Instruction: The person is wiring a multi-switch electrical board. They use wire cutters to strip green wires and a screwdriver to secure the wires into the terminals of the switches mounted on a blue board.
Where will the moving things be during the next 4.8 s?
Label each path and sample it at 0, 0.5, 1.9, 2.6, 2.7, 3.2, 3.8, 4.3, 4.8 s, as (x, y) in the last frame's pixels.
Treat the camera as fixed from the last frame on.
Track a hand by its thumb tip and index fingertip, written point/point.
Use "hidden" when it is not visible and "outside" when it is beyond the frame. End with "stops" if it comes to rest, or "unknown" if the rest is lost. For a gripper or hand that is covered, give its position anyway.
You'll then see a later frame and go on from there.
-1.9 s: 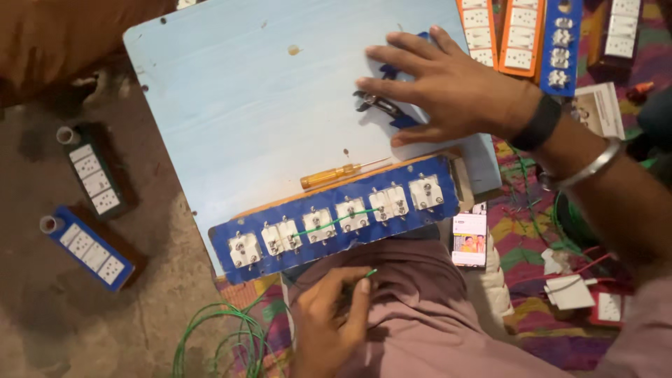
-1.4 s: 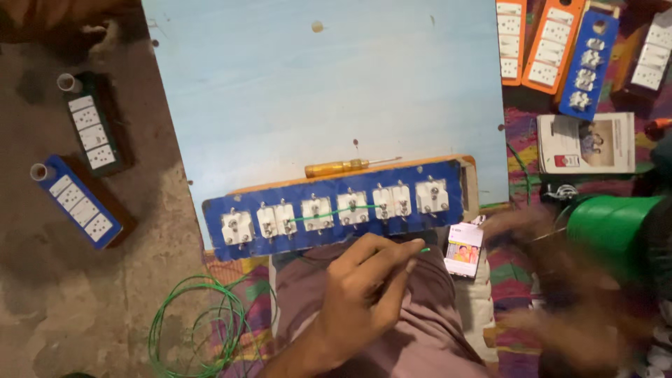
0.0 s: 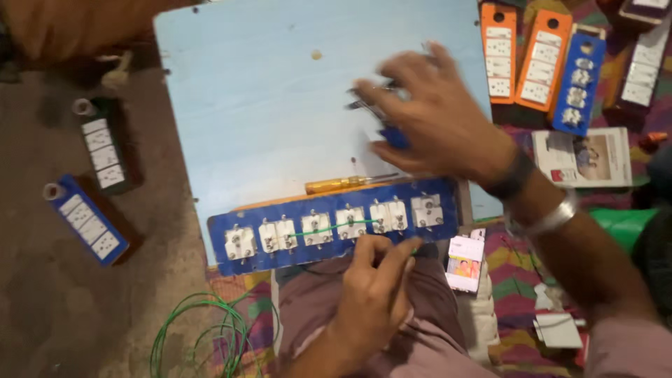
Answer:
blue-handled wire cutters: (386, 110) (364, 133) stops
long green wire: (422, 243) (415, 283) (403, 223) (409, 221) (409, 221) (409, 220) (408, 221) (411, 221) hidden
left hand: (406, 263)/(411, 243) (407, 283)/(411, 282) (390, 248)/(389, 222) (397, 236)/(396, 220) (397, 237)/(396, 220) (398, 236)/(397, 220) (396, 233)/(394, 222) (399, 230)/(396, 216) (400, 239)/(397, 226)
right hand: (377, 143)/(368, 79) (432, 292)/(426, 271) (421, 226)/(420, 213) (424, 223)/(424, 212) (424, 223)/(423, 212) (422, 223)/(422, 213) (426, 225)/(423, 214) (425, 225)/(423, 212) (422, 218)/(431, 212)

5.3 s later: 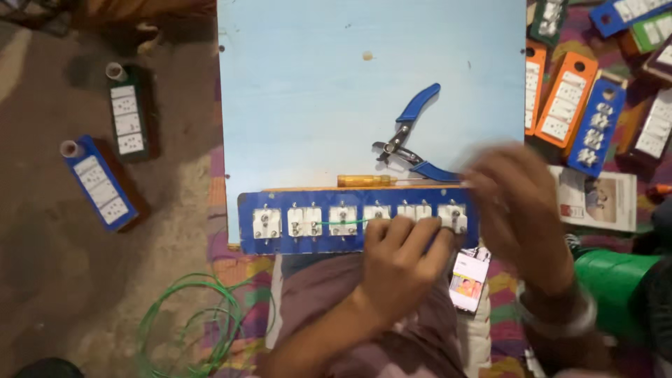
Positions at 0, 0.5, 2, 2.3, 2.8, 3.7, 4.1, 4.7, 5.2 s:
blue-handled wire cutters: (410, 142) (410, 142) (410, 142) (410, 142) (410, 142) (410, 142) (404, 141) (490, 324) (445, 292)
yellow-handled screwdriver: (374, 181) (379, 168) (493, 243) hidden hidden (475, 137) (355, 184) stops
long green wire: hidden hidden hidden hidden hidden (440, 236) (424, 256) (423, 242) (420, 246)
left hand: (448, 250)/(441, 243) (458, 239)/(459, 226) (451, 229)/(456, 216) (455, 235)/(460, 218) (449, 235)/(456, 221) (416, 264)/(429, 238) (399, 287)/(407, 266) (396, 266)/(408, 239) (419, 274)/(409, 251)
right hand: (443, 186)/(442, 181) (380, 175)/(387, 158) (487, 262)/(511, 246) (495, 257)/(508, 236) (492, 256)/(497, 254) (490, 99)/(483, 106) (412, 168)/(397, 121) (501, 290)/(455, 273) (446, 301)/(407, 282)

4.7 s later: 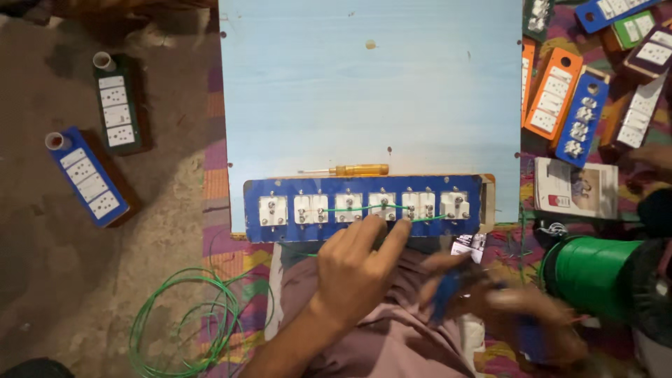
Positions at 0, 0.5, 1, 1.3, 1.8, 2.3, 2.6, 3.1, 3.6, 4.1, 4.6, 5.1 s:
blue-handled wire cutters: (483, 299) (440, 272) (436, 282) (450, 285) (447, 290) (500, 292) (488, 293) (560, 283) (451, 298) (450, 294) (450, 299) (552, 234)
long green wire: (420, 220) (417, 224) (410, 228) (429, 255) (434, 257) (447, 313) (429, 253) (428, 243) (434, 252) (433, 255) (435, 259) (414, 251)
left hand: (394, 245)/(405, 218) (416, 252)/(407, 229) (392, 247)/(399, 232) (414, 268)/(425, 250) (418, 266)/(426, 254) (453, 289)/(404, 299) (436, 263)/(414, 266) (412, 249)/(420, 243) (420, 260)/(429, 246) (417, 259)/(427, 249) (429, 274)/(424, 262) (432, 245)/(414, 235)
right hand: (493, 266)/(449, 254) (441, 279)/(402, 264) (422, 290)/(408, 273) (431, 311)/(427, 262) (432, 302)/(431, 258) (482, 326)/(485, 298) (527, 300)/(466, 272) (627, 296)/(530, 241) (439, 325)/(438, 248) (444, 314)/(442, 240) (450, 325)/(434, 259) (512, 260)/(567, 196)

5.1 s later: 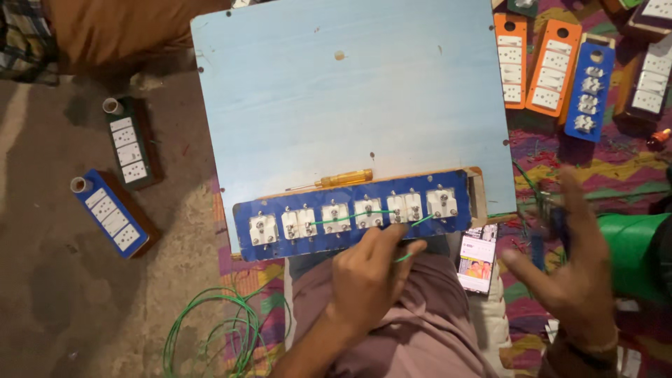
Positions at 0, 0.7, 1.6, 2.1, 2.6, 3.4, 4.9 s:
blue-handled wire cutters: (551, 226) (533, 229) (453, 255) (590, 328) (400, 91) (415, 134) (415, 134)
long green wire: (403, 257) (445, 233) (440, 233) (441, 240) (413, 238) (416, 221) (406, 221)
short green wire piece: (422, 219) hidden (447, 208) (437, 210) (426, 211) (435, 207) (426, 210)
left hand: (421, 249)/(401, 241) (446, 217)/(442, 211) (423, 227)/(440, 199) (429, 219)/(439, 199) (419, 228)/(416, 215) (417, 224)/(424, 203) (420, 214)/(410, 210)
right hand: (511, 257)/(562, 185) (529, 259)/(547, 188) (446, 265)/(462, 214) (468, 254)/(495, 207) (404, 148)/(406, 123) (437, 216)/(443, 210) (431, 214)/(435, 207)

